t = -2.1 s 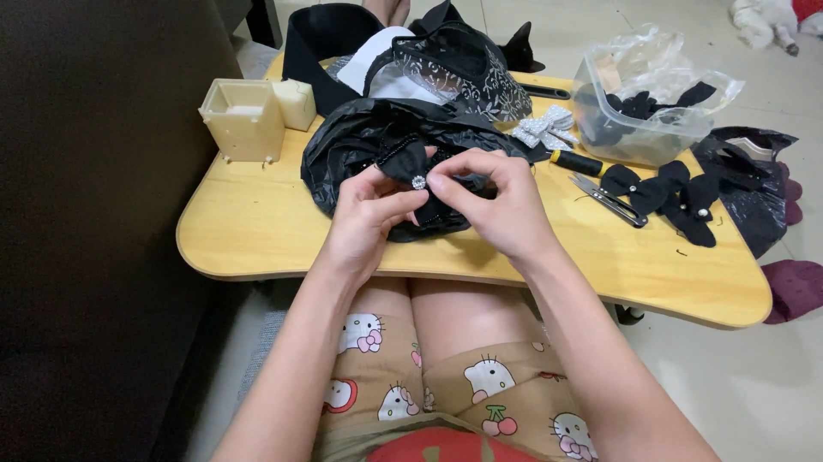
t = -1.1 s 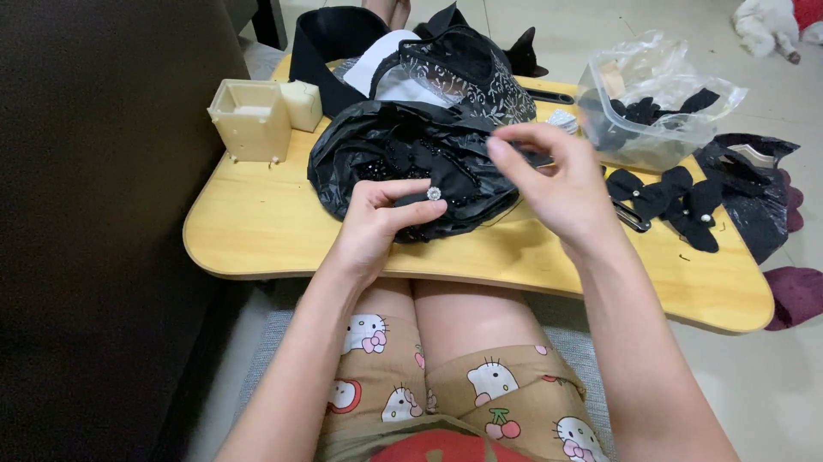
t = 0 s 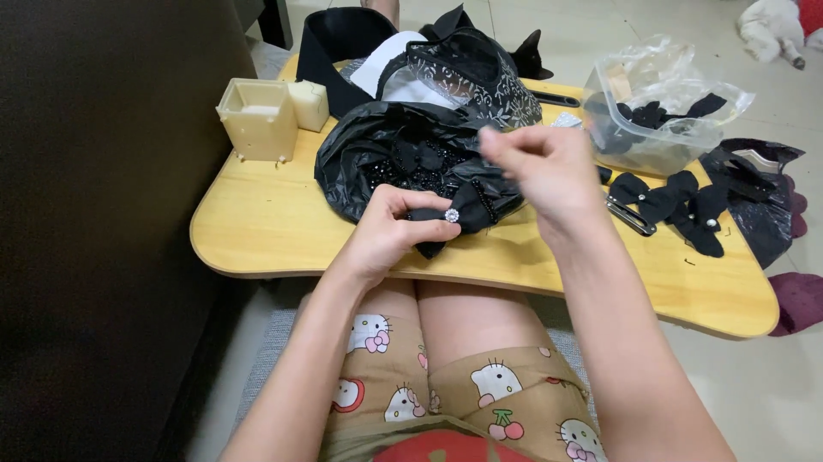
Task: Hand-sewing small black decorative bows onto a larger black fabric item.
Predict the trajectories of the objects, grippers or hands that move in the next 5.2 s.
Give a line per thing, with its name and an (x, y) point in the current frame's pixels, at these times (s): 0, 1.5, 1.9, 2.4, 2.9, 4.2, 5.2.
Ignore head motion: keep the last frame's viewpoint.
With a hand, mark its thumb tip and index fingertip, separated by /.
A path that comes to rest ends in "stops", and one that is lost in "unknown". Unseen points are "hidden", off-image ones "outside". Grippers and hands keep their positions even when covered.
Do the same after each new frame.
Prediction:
black fabric bow with rhinestone: (455, 214) (444, 188) (414, 179) (406, 181) (410, 177) (467, 164) (455, 180)
sewing needle with black thread: (482, 131) hidden hidden (448, 163) hidden hidden hidden
left hand: (457, 238)/(466, 214) (456, 216)/(447, 181) (420, 184)/(426, 171) (410, 179)/(427, 171) (404, 181)/(427, 161) (425, 186)/(443, 183) (437, 189)/(448, 191)
right hand: (480, 138)/(488, 149) (478, 157)/(465, 165) (482, 173)/(472, 167) (454, 159)/(453, 160) (614, 155)/(678, 112) (489, 188)/(487, 183) (485, 197)/(479, 195)

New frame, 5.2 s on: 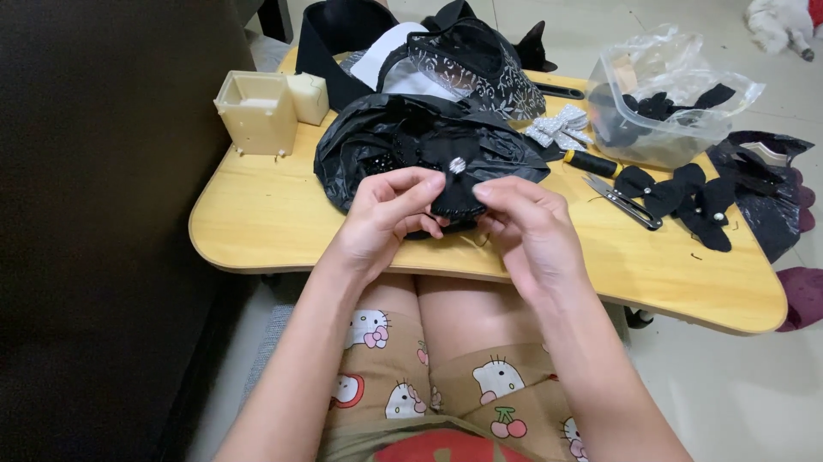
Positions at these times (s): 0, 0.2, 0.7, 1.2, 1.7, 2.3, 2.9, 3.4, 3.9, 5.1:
black fabric bow with rhinestone: (457, 173) (436, 187) (436, 186) (455, 179) (443, 200) (425, 188) (374, 170) (380, 181) (406, 182) (446, 195)
sewing needle with black thread: hidden hidden (463, 186) hidden hidden hidden hidden hidden (671, 167) (493, 197)
left hand: (439, 182)/(450, 184) (443, 184)/(445, 178) (443, 187)/(440, 177) (439, 182)/(443, 180) (479, 233)/(467, 145) (441, 184)/(448, 202) (361, 147)/(380, 165) (382, 158)/(397, 161) (409, 166)/(423, 183) (451, 192)/(453, 220)
right hand: (487, 190)/(481, 188) (483, 181)/(457, 199) (475, 185)/(464, 205) (483, 198)/(493, 211) (475, 208)/(504, 220) (618, 149)/(618, 162) (670, 164)/(662, 173) (686, 172)/(676, 178) (683, 163)/(664, 180) (514, 205)/(505, 195)

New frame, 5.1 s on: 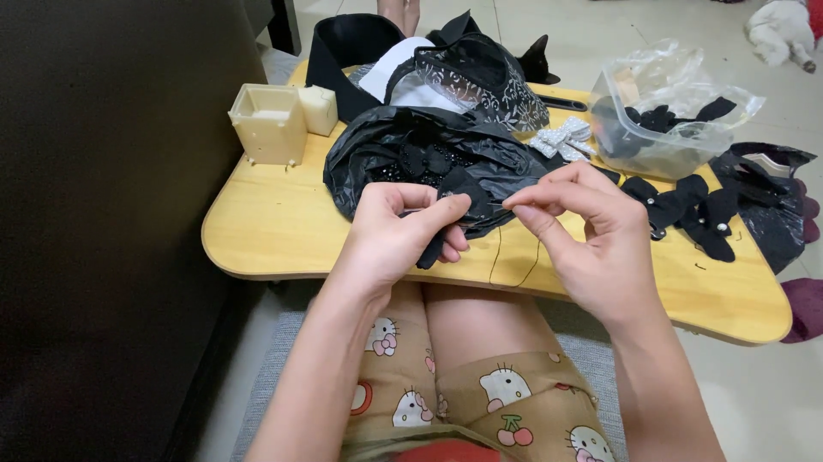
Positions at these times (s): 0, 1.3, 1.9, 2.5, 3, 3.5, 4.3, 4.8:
black fabric bow with rhinestone: (453, 205) (458, 206) (460, 204) (461, 202) (464, 198) (475, 215) (460, 199) (315, 173)
sewing needle with black thread: (499, 207) (499, 207) (494, 204) (496, 193) (481, 180) (497, 189) (546, 185) (574, 183)
left hand: (458, 202)/(459, 229) (465, 204)/(460, 235) (468, 205)/(465, 236) (457, 188)/(472, 216) (480, 200)/(471, 232) (489, 221)/(473, 237) (468, 208)/(446, 241) (317, 158)/(333, 164)
right hand: (519, 215)/(510, 205) (521, 218)/(512, 207) (516, 217)/(507, 209) (510, 210)/(498, 195) (490, 213)/(484, 172) (504, 205)/(504, 201) (539, 184)/(515, 171) (595, 183)/(583, 201)

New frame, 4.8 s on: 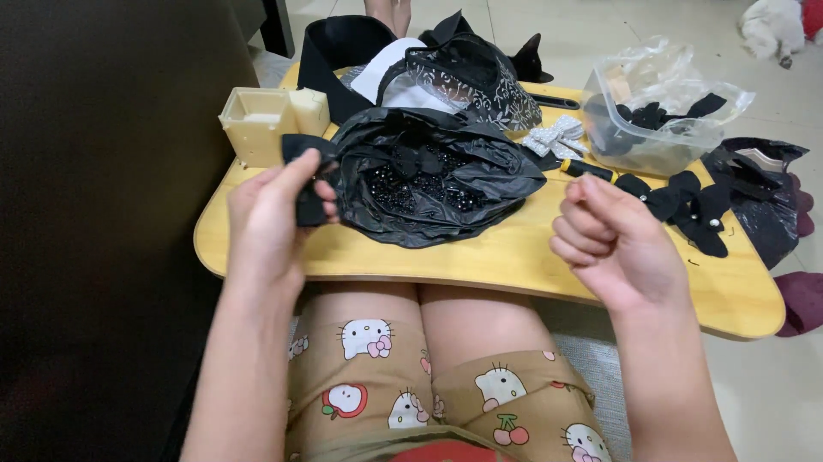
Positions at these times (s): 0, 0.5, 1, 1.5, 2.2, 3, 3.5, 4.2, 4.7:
black fabric bow with rhinestone: (310, 173) (295, 181) (403, 201) (441, 206) (442, 208) (442, 208) (450, 206) (459, 225) (415, 179)
sewing needle with black thread: (570, 181) (554, 182) (538, 183) (492, 201) (487, 203) (474, 201) (467, 196) (479, 214) (492, 203)
left hand: (311, 158)/(327, 165) (298, 167)/(311, 175) (407, 195)/(413, 220) (450, 205)/(449, 231) (451, 206)/(445, 237) (449, 203)/(454, 226) (458, 211)/(457, 237) (470, 239)/(452, 267) (427, 187)/(436, 199)
right hand: (590, 181)/(578, 199) (660, 163)/(636, 172) (551, 187)/(546, 176) (509, 202)/(509, 203) (503, 207)/(503, 210) (491, 210)/(487, 206) (492, 210)/(484, 194) (490, 224)/(487, 212) (498, 209)/(495, 208)

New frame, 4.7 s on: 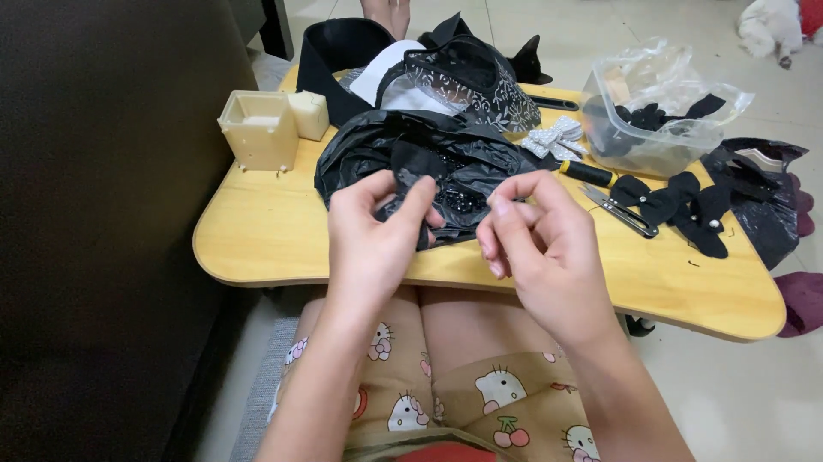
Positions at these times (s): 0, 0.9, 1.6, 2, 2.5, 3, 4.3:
black fabric bow with rhinestone: (413, 180) (430, 189) (404, 185) (362, 190) (358, 185) (374, 190) (424, 216)
sewing needle with black thread: (490, 203) (484, 205) (619, 182) (676, 172) (672, 166) (654, 170) (563, 176)
left hand: (424, 188)/(434, 200) (436, 200)/(439, 213) (413, 188)/(421, 216) (370, 182)/(376, 208) (366, 185)/(373, 213) (392, 203)/(382, 213) (434, 220)/(430, 247)
right hand: (496, 208)/(492, 208) (502, 220)/(479, 179) (615, 167)/(607, 168) (692, 171)/(688, 168) (691, 162)/(685, 166) (668, 171)/(665, 169) (567, 188)/(561, 181)

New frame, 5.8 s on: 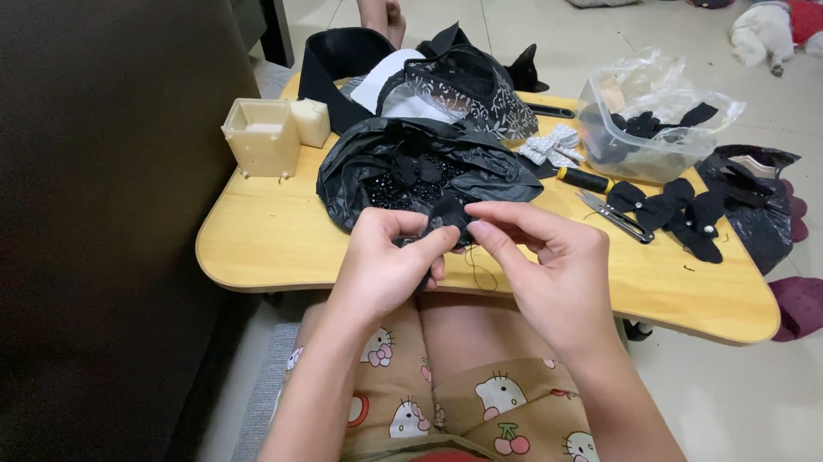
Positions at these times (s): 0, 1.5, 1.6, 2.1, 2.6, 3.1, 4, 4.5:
black fabric bow with rhinestone: (444, 225) (445, 220) (446, 221) (433, 210) (411, 196) (427, 207) (440, 227) (394, 221)
sewing needle with black thread: (467, 218) (487, 222) (491, 218) (494, 224) (497, 216) (487, 227) (506, 210) (683, 173)
left hand: (453, 235)/(450, 260) (447, 225)/(442, 250) (448, 226)/(443, 253) (435, 218)/(433, 245) (416, 201)/(415, 236) (428, 216)/(426, 239) (444, 232)/(441, 262) (399, 219)/(409, 240)
right hand: (479, 226)/(467, 211) (497, 232)/(491, 243) (500, 228)/(497, 241) (503, 232)/(498, 243) (505, 228)/(499, 239) (495, 235)/(489, 245) (545, 198)/(523, 197) (703, 176)/(693, 179)

